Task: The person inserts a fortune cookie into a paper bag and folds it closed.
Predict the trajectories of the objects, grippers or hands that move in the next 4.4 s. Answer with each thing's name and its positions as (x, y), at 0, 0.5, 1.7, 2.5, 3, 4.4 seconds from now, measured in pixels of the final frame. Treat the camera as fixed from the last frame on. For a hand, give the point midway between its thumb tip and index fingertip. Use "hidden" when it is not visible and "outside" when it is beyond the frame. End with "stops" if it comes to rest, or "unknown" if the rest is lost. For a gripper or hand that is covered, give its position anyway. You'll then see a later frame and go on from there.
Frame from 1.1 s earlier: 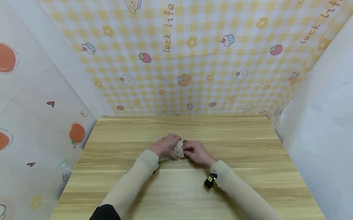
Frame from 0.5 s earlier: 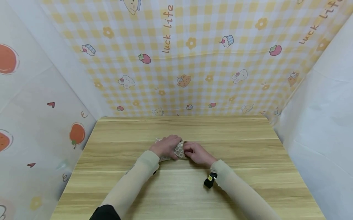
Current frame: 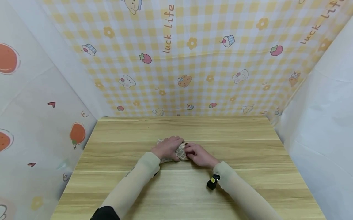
brown patterned paper bag: (176, 152) (177, 152) (176, 151) (185, 148) (186, 150) (187, 154)
left hand: (180, 153) (179, 154) (181, 148) (186, 141) (182, 141) (185, 139)
right hand: (181, 156) (181, 156) (186, 145) (186, 141) (189, 140) (186, 141)

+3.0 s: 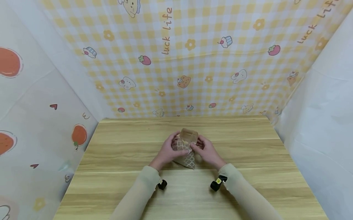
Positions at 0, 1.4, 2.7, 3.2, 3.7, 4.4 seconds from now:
brown patterned paper bag: (186, 150) (187, 154) (187, 157) stops

